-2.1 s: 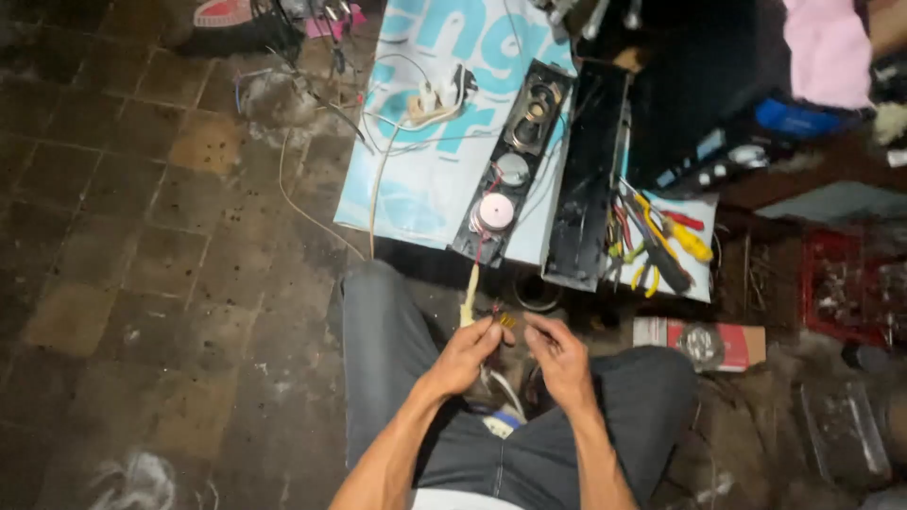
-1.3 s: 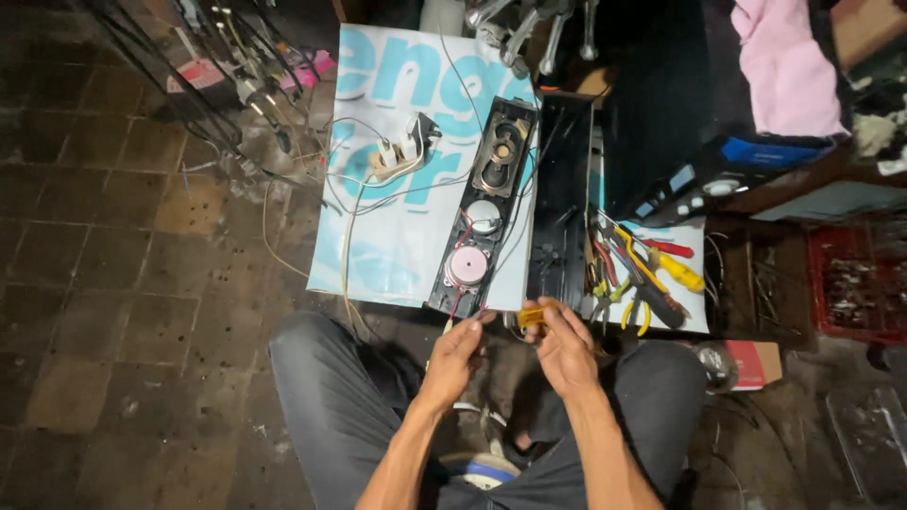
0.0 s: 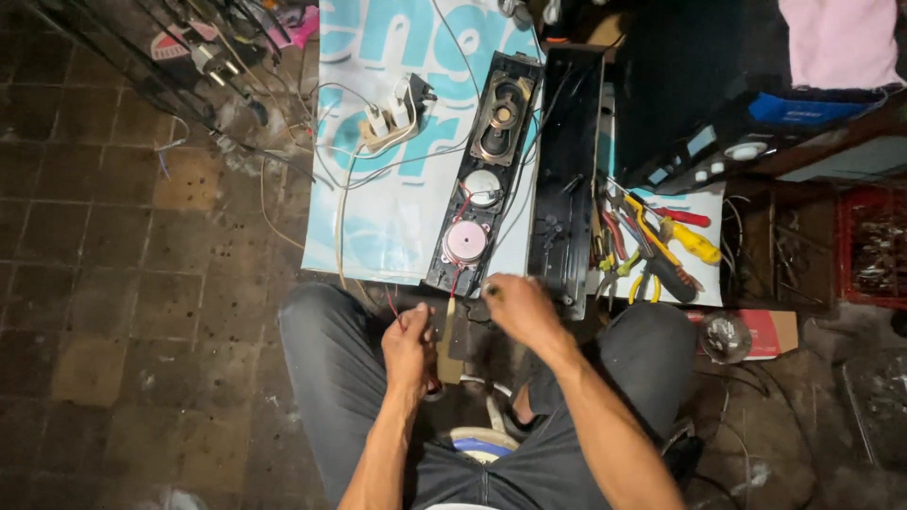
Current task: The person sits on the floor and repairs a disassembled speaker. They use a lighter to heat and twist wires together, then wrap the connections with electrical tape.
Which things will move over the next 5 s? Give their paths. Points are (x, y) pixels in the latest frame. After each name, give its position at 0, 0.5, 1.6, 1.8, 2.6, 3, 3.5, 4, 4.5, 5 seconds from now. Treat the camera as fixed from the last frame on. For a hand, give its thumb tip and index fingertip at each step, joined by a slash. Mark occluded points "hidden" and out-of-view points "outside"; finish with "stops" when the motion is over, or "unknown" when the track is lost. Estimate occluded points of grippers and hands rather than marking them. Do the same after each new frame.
yellow lighter: (492, 290) (552, 260) (572, 99) (575, 104) (580, 94) (581, 107) (590, 95) (564, 114) stops
red and black wire with foam sleeve: (442, 366) (445, 364) (532, 222) (533, 223) (532, 222) (535, 217) (528, 217) (528, 221) (523, 208) (525, 207)
left hand: (424, 308)/(432, 316) (430, 312)/(431, 327) (557, 82)/(559, 71) (565, 87)/(562, 82) (546, 78)/(542, 96) (557, 82)/(556, 96) (558, 97)/(558, 92) (536, 85)/(538, 87) (552, 75)/(548, 87) (550, 76)/(551, 84)
right hand: (486, 304)/(478, 294) (537, 258)/(531, 252) (553, 95)/(553, 88) (554, 101)/(555, 100) (570, 97)/(569, 85) (568, 102)/(576, 89) (564, 86)/(578, 85) (569, 98)/(561, 84) (563, 103)/(563, 100) (565, 102)/(564, 97)

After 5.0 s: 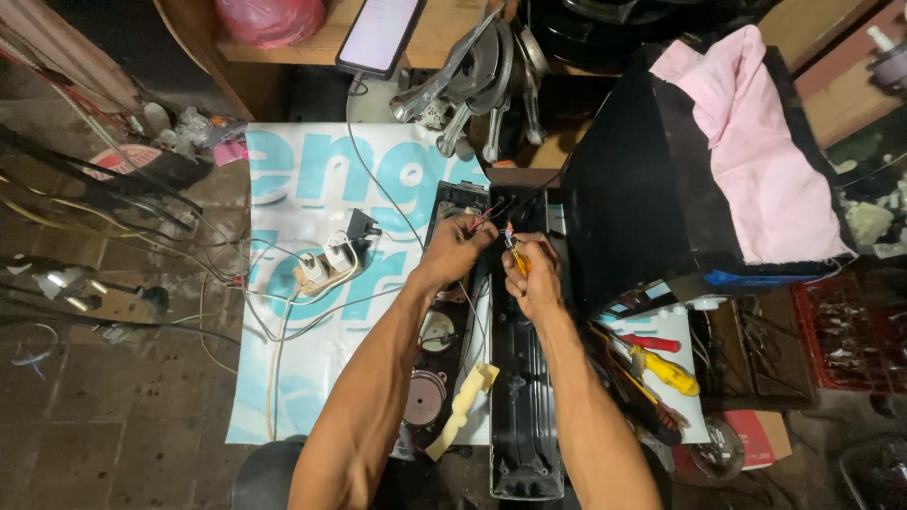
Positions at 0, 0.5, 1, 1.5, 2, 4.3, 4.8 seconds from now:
yellow lighter: (517, 259) (518, 259) (518, 259) (518, 258) (520, 258) hidden (538, 242)
red and black wire with foam sleeve: (482, 375) (481, 377) (481, 377) (482, 377) (483, 377) (491, 387) (492, 394)
right hand: (517, 245)/(515, 238) (517, 244)/(516, 238) (516, 243)/(516, 238) (518, 244)/(516, 237) (519, 241)/(518, 234) outside (504, 236)/(506, 233)

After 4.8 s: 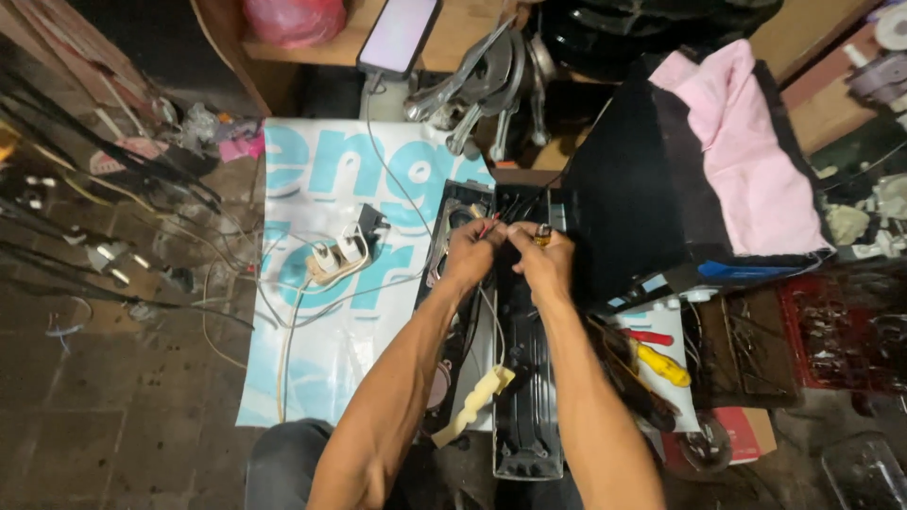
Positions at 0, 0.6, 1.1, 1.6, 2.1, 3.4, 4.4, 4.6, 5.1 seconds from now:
yellow lighter: (541, 237) (522, 276) (544, 275) (547, 262) (539, 269) (556, 257) (549, 278) (550, 281) (543, 268)
red and black wire with foam sleeve: (496, 380) (501, 384) (504, 386) (503, 386) (505, 389) (493, 391) (505, 400) stops
left hand: (504, 227)/(504, 229) (497, 248)/(495, 251) (507, 249)/(509, 243) (514, 259)/(513, 246) (524, 253)/(522, 243) (513, 255)/(519, 253) (519, 259)/(520, 253) (515, 256)/(520, 251) (516, 251)/(516, 250)
right hand: (510, 230)/(511, 228) (500, 263)/(497, 263) (516, 269)/(519, 262) (526, 257)/(526, 253) (513, 267)/(526, 262) (528, 260)/(526, 255) (520, 259)/(523, 262) (518, 259)/(525, 266) (527, 259)/(525, 251)

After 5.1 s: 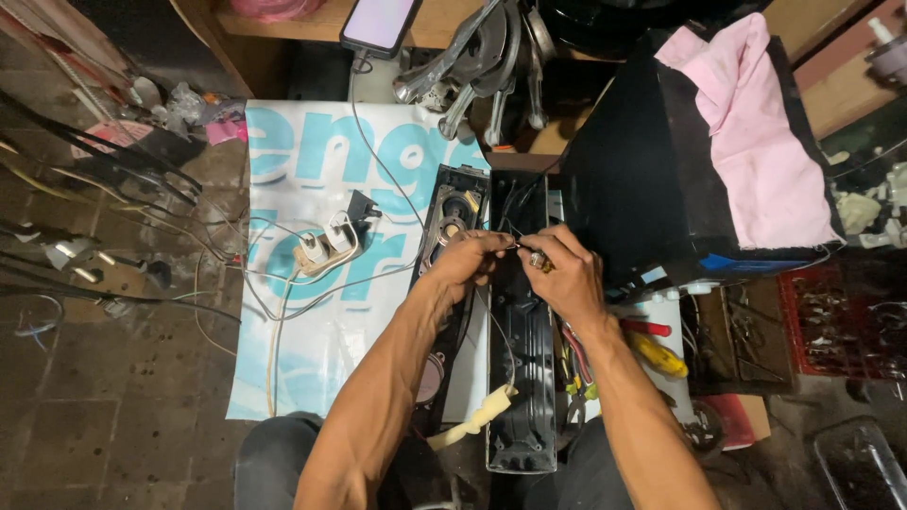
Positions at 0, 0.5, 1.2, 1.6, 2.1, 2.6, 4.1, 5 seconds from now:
yellow lighter: (539, 261) (535, 257) (538, 265) (545, 271) (542, 265) (549, 276) (531, 266) (537, 265)

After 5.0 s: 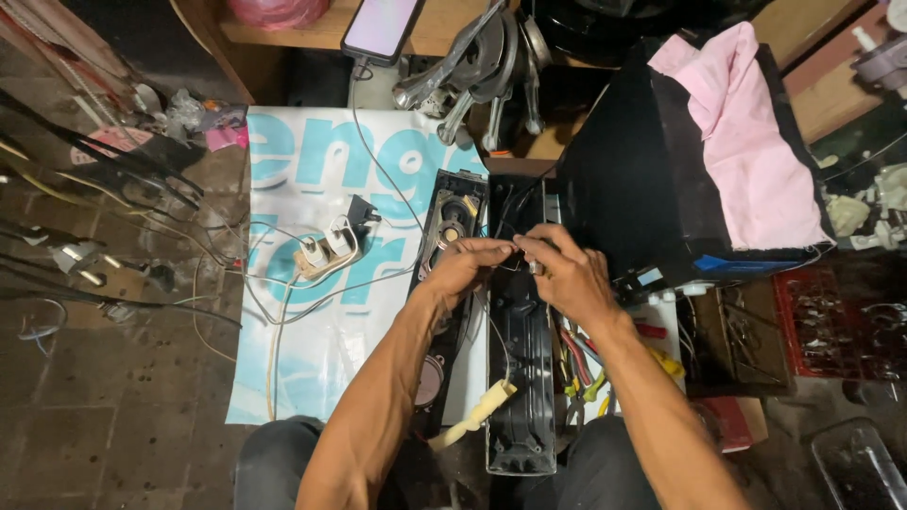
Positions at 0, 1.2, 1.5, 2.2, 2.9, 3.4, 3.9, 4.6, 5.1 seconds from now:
yellow lighter: (536, 266) (544, 267) (541, 272) (586, 325) hidden hidden hidden hidden hidden
red and black wire with foam sleeve: (499, 394) (499, 396) (498, 397) (497, 401) (496, 397) (496, 408) (509, 438) stops
left hand: (514, 248)/(514, 243) (512, 256)/(512, 250) (508, 255)/(508, 250) (488, 263)/(492, 255) (491, 266)/(494, 262) (493, 286)/(495, 294) (505, 248)/(520, 227) (508, 221)/(520, 209) (515, 213)/(515, 208)
right hand: (535, 261)/(515, 245) (521, 263)/(527, 249) (516, 263)/(520, 246) (576, 335)/(582, 318) (503, 237)/(504, 254) (520, 226)/(520, 231) (522, 244)/(517, 237) (518, 226)/(517, 225) (520, 213)/(533, 184)

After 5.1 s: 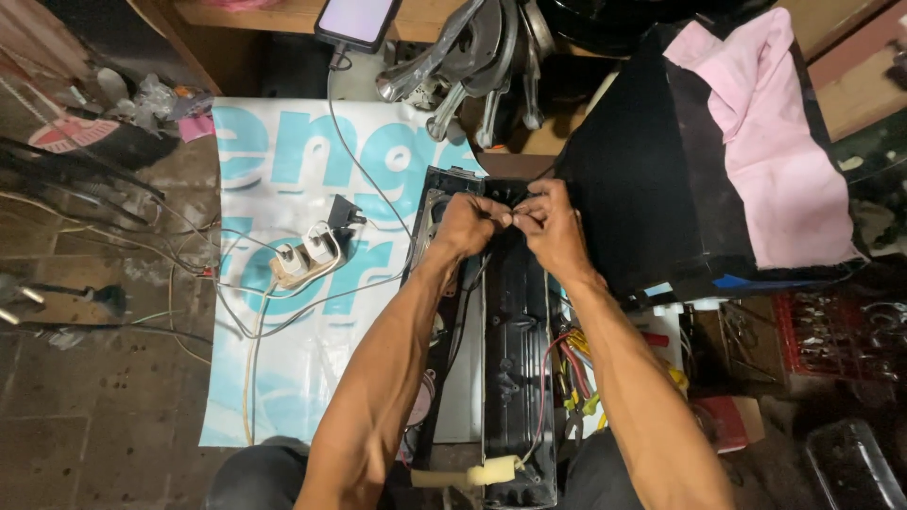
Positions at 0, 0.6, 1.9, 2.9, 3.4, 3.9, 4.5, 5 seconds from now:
red and black wire with foam sleeve: (503, 468) (505, 470) (506, 472) (503, 476) (499, 478) (504, 480) (475, 424) (397, 451)
thin black cable: (530, 184) (533, 185) (536, 181) (546, 205) stops
left hand: (512, 217)/(511, 211) (510, 213)/(518, 211) (494, 203)/(491, 188) (519, 269)/(508, 259) (542, 274)/(535, 268) (564, 286)/(562, 296) (513, 324)/(513, 318) (370, 355)/(404, 351)
right hand: (517, 219)/(531, 187) (524, 207)/(524, 199) (534, 219)/(531, 221) (543, 393)/(553, 374) (480, 491)/(502, 469) (512, 466)/(518, 457) (499, 409)/(495, 392) (419, 377)/(428, 362)

